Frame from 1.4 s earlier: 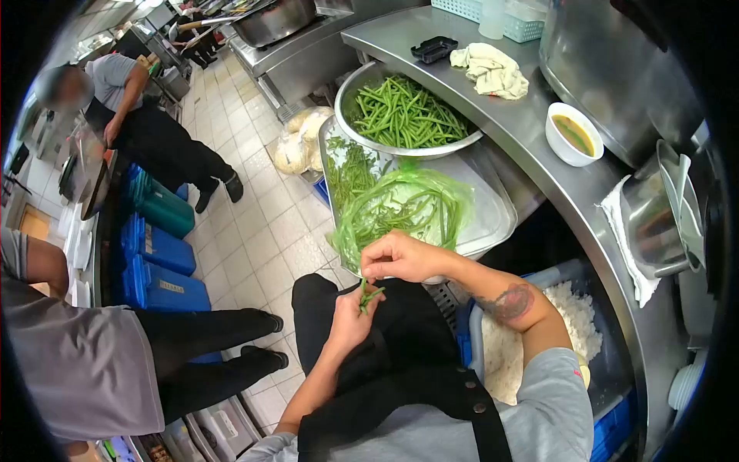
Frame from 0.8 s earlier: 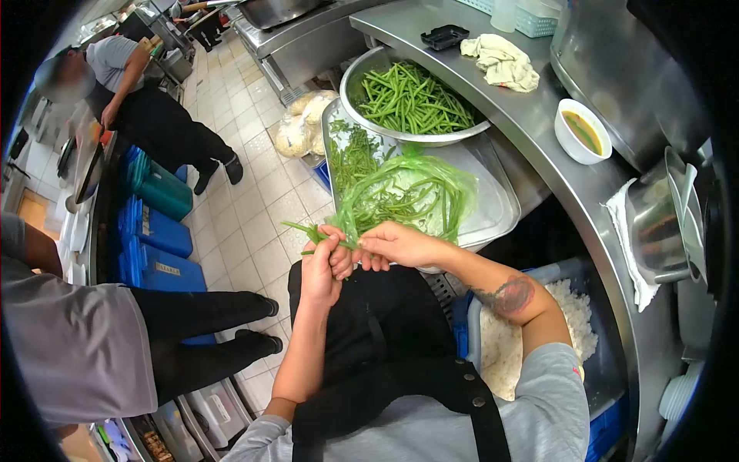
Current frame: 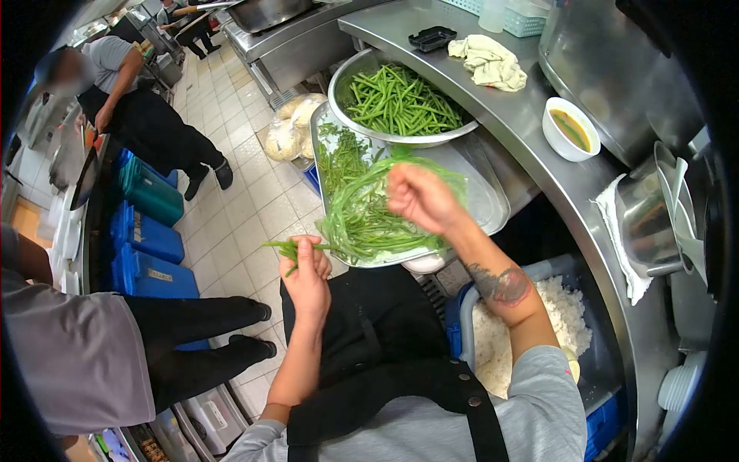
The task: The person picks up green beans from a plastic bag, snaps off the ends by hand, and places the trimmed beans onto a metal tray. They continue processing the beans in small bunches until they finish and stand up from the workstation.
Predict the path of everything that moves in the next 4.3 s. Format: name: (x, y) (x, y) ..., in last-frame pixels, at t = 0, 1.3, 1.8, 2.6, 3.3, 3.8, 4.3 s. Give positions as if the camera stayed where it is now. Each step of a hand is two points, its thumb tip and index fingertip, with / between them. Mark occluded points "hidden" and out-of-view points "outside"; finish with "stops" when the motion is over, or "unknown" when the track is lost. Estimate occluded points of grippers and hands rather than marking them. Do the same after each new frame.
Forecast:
bunch of green beans: (296, 249) (323, 314) (324, 327) (310, 280) (345, 209) (358, 238) (352, 245)
left hand: (303, 239)/(316, 245) (333, 317)/(328, 307) (330, 330)/(327, 323) (323, 279)/(320, 275) (362, 201)/(370, 210) (374, 222)/(370, 241) (360, 251)/(359, 262)
right hand: (403, 168)/(400, 181) (393, 236)/(394, 226) (395, 227)/(401, 219) (372, 214)/(373, 213) (381, 196)/(375, 197) (374, 195)/(375, 203) (379, 245)/(378, 241)

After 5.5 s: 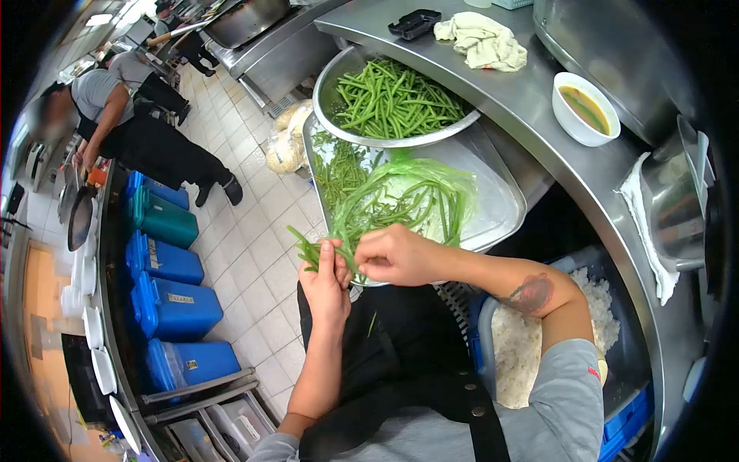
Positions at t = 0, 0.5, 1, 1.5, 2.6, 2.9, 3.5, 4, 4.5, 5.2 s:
bunch of green beans: (320, 254) (315, 270) (312, 270) (346, 277) (338, 277) (327, 269) (318, 268) (350, 290) (417, 316) (311, 275)
left hand: (326, 242)/(336, 243) (310, 250)/(325, 257) (334, 263)/(335, 269) (371, 276)/(372, 265) (351, 269)/(357, 271) (343, 265)/(352, 275) (338, 263)/(345, 268) (369, 278)/(366, 269) (419, 309)/(422, 300) (320, 266)/(334, 284)
right hand: (367, 271)/(362, 269) (392, 215)/(399, 212) (408, 190)/(408, 184) (365, 267)/(368, 259) (382, 266)/(386, 264) (373, 262)/(369, 266) (370, 277)/(372, 279) (363, 236)/(366, 248) (371, 234)/(369, 225) (416, 195)/(418, 189)

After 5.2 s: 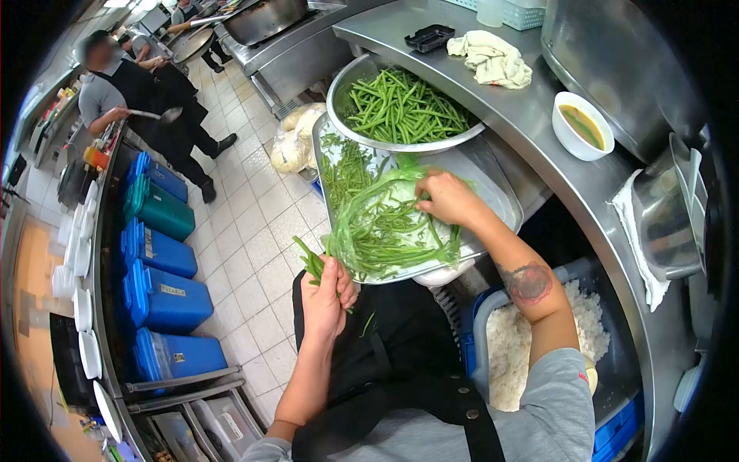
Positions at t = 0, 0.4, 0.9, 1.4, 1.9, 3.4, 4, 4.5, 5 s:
bunch of green beans: (316, 266) (323, 268) (360, 262) (350, 261) (361, 263) (326, 256) (323, 263) (319, 258) (335, 256)
left hand: (327, 257)/(338, 276) (361, 268)/(339, 281) (389, 256)/(386, 249) (369, 257)/(366, 258) (371, 268)/(369, 262) (337, 244)/(346, 254) (322, 243)/(335, 259) (338, 249)/(344, 260) (366, 256)/(364, 253)
right hand: (420, 199)/(422, 194) (401, 205)/(401, 205) (387, 227)/(382, 226) (384, 248)/(381, 243) (380, 243)/(381, 236) (379, 257)/(378, 258) (424, 198)/(431, 188) (439, 202)/(437, 195) (396, 237)/(398, 229)

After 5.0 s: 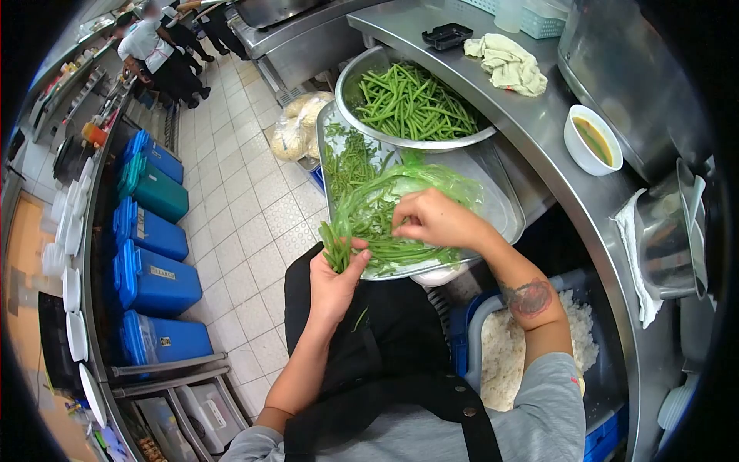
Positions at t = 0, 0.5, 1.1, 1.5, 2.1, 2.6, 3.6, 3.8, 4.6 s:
bunch of green beans: (336, 249) (332, 250) (320, 249) (322, 250) (333, 251) (349, 257) (327, 253) (323, 252) (332, 251)
left hand: (367, 252)/(365, 248) (354, 244)/(360, 251) (341, 242)/(347, 251) (343, 244)/(349, 252) (355, 247)/(359, 251) (371, 255)/(373, 263) unknown
right hand: (399, 234)/(401, 227) (400, 204)/(390, 174) (402, 241)/(392, 233) (389, 227)/(385, 218) (384, 212)/(387, 217) (385, 215)/(386, 206) (497, 186)/(501, 180) (476, 193)/(477, 187) (469, 217)/(459, 215)

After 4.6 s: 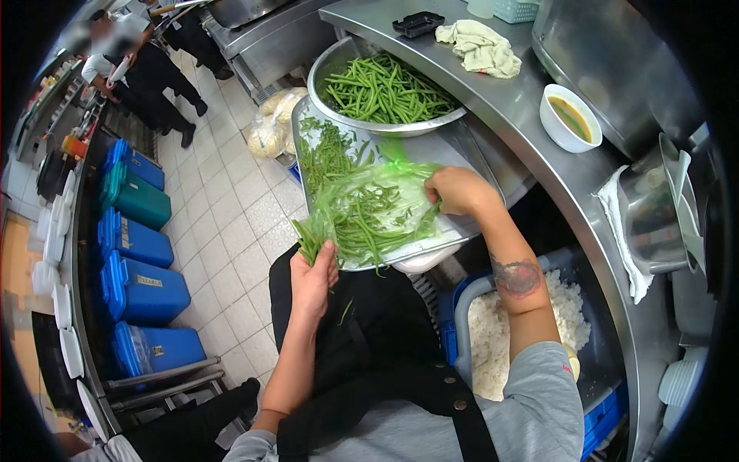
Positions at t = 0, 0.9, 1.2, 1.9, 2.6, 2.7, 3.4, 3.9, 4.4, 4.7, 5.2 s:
bunch of green beans: (311, 244) (315, 249) (316, 250) (317, 249) (328, 238) (343, 242) (337, 249) (331, 250) (327, 252) (325, 256) (334, 260)
few long green beans: (432, 210) (428, 207) (425, 200) (456, 139) (373, 208) (374, 208) (370, 212) (374, 228) (385, 185) (377, 222) (378, 218)
left hand: (329, 240)/(333, 251) (332, 246)/(333, 258) (333, 248)/(335, 260) (334, 248)/(336, 259) (345, 228)/(359, 234) (364, 231)/(371, 240) (359, 239)/(361, 258) (342, 238)/(350, 258) (345, 245)/(348, 273) (347, 246)/(348, 268) (356, 257)/(359, 280)
right hand: (448, 202)/(438, 201) (442, 207)/(421, 197) (422, 207)/(420, 196) (451, 130)/(449, 126) (362, 221)/(362, 221) (359, 218)/(358, 218) (371, 219)/(358, 205) (374, 229)/(362, 219) (373, 193)/(367, 183) (374, 228)/(367, 221) (374, 214)/(385, 231)

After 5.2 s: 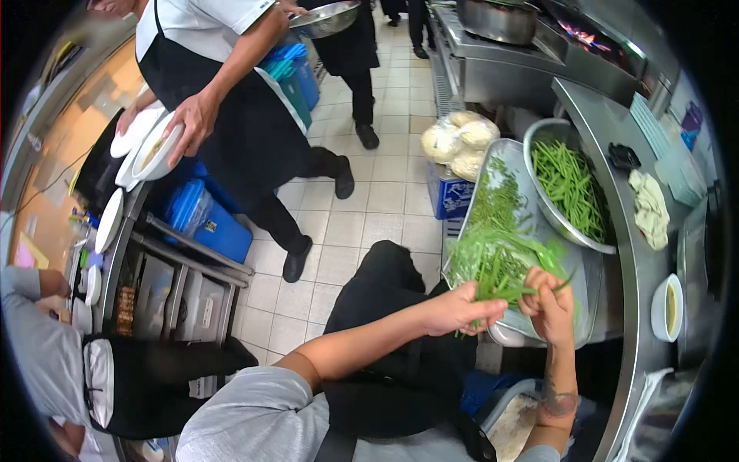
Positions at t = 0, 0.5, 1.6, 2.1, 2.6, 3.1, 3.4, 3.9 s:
bunch of green beans: (485, 293) (496, 256) (545, 219) (552, 220) (545, 216) (461, 220) (442, 216) (370, 220)
few long green beans: (540, 289) (522, 282) (583, 254) (584, 254) (569, 257) (542, 245) hidden hidden
left hand: (504, 304)/(489, 321) (513, 261)/(508, 255) (565, 220)/(561, 225) (570, 223)/(566, 231) (562, 224)/(559, 238) (473, 226)/(481, 226) (457, 221)/(468, 217) (376, 222)/(386, 216)
right hand: (542, 285)/(536, 301) (511, 287)/(511, 282) (579, 253)/(576, 255) (565, 255)/(567, 251) (558, 263)/(559, 260) (544, 254)/(537, 240) (470, 248)/(465, 241) (398, 258)/(397, 267)

